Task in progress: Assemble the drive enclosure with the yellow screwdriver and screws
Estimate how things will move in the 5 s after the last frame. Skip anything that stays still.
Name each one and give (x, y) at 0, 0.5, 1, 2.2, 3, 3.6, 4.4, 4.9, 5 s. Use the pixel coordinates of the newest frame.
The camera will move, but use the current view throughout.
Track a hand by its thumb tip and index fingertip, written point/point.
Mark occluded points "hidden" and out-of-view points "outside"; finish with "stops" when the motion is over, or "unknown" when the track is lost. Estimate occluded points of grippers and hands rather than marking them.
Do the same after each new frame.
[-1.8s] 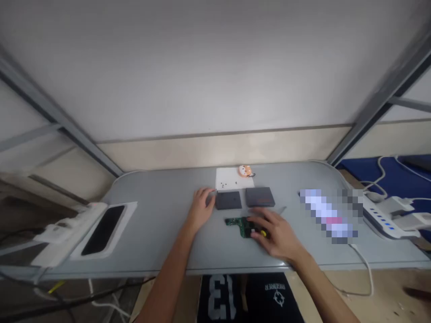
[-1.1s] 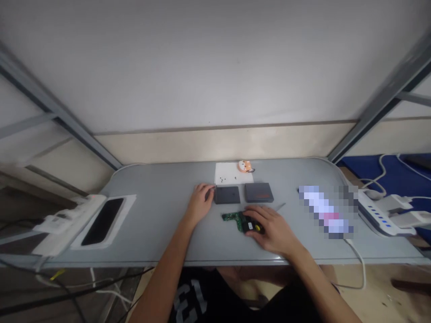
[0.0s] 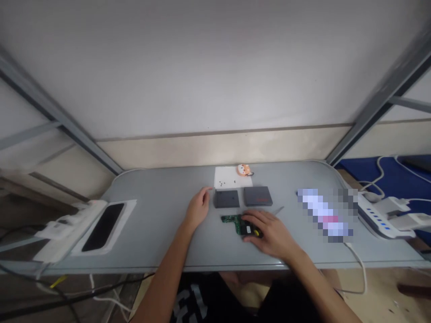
yellow and black screwdriver: (259, 231) (245, 201) (246, 202) (250, 177) (250, 178) (258, 177) stops
green circuit board: (238, 223) (229, 196) (229, 198) stops
left hand: (208, 194)/(213, 190) (212, 197)/(217, 193) (214, 199)/(218, 196) (236, 211)/(237, 190) (236, 211)/(239, 194) (235, 210)/(239, 195) (232, 191)/(231, 192) (232, 192)/(232, 193) (234, 194)/(233, 190)
right hand: (245, 240)/(242, 220) (234, 203)/(232, 196) (235, 204)/(232, 197) (248, 169)/(247, 178) (247, 170)/(246, 179) (263, 164)/(256, 176) stops

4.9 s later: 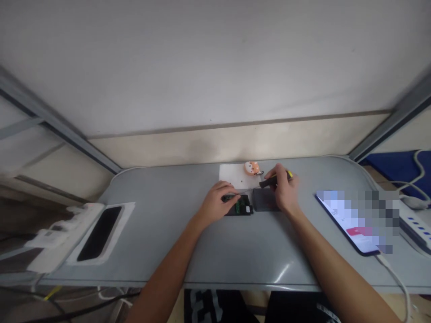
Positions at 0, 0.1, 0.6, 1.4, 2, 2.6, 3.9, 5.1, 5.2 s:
yellow and black screwdriver: (269, 182) (269, 182) (264, 188) (257, 188) (256, 179) (263, 178) (261, 179) (255, 180) (260, 180)
left hand: (240, 195)/(239, 196) (241, 198)/(241, 193) (246, 214)/(248, 197) (245, 215)/(248, 198) (247, 212)/(244, 204) stops
right hand: (277, 162)/(268, 179) (277, 163)/(269, 179) (261, 173)/(261, 189) (248, 181)/(256, 191) (264, 163)/(251, 167) (262, 166)/(266, 172) (261, 167)/(266, 172) (265, 163)/(259, 170) (262, 168)/(265, 174)

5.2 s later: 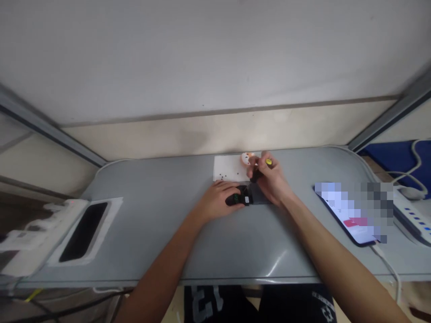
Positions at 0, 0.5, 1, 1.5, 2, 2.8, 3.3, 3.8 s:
right hand: (260, 160)/(262, 167) (261, 156)/(264, 166) (261, 154)/(260, 164) (270, 150)/(261, 167) (268, 151)/(258, 163) (262, 157)/(264, 166) stops

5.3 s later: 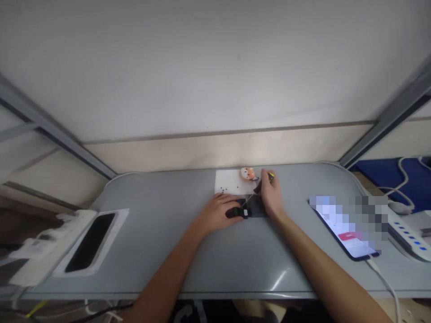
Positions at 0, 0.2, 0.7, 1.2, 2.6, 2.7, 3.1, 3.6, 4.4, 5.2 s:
yellow and black screwdriver: (259, 188) (262, 188) (263, 177) (260, 179) (252, 184) (251, 184) (246, 180) (241, 187) (240, 187) (244, 185)
dark gray enclosure lid with red lettering: (259, 207) (264, 205) (266, 207) (264, 207) (264, 207) (264, 207) (267, 206) (273, 204) stops
left hand: (242, 219)/(241, 211) (243, 220)/(242, 211) (221, 192)/(217, 202) (225, 195)/(225, 198) (226, 196)/(228, 197) (227, 197)/(229, 198) (227, 197)/(228, 198) (219, 199)/(224, 201) (223, 201)/(228, 203) (227, 201)/(229, 202)
right hand: (263, 167)/(263, 179) (263, 165)/(264, 181) (269, 163)/(265, 173) (263, 166)/(261, 175) (257, 168)/(254, 178) (257, 169)/(254, 178) (250, 178)/(251, 166) (243, 184)/(243, 173) (242, 185)/(243, 175) (247, 180)/(249, 173)

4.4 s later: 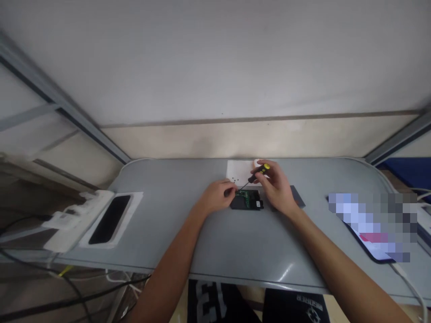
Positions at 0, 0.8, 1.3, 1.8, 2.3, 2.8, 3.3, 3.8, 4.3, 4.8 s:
right hand: (257, 175)/(258, 164) (263, 170)/(265, 163) (259, 172)/(261, 164) (251, 173)/(256, 166) (248, 159)/(246, 161) (256, 158)/(251, 165) (261, 156)/(249, 161) (257, 157)/(244, 161) (261, 154)/(250, 161) (264, 154)/(251, 161)

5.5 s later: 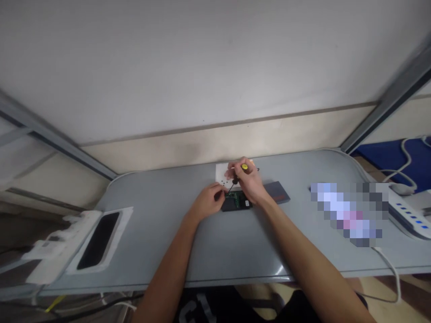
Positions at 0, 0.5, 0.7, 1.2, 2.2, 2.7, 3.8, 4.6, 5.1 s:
right hand: (235, 165)/(238, 170) (237, 164)/(234, 169) (243, 159)/(237, 167) (248, 156)/(236, 159) (241, 161)/(235, 166) (241, 163)/(243, 169) stops

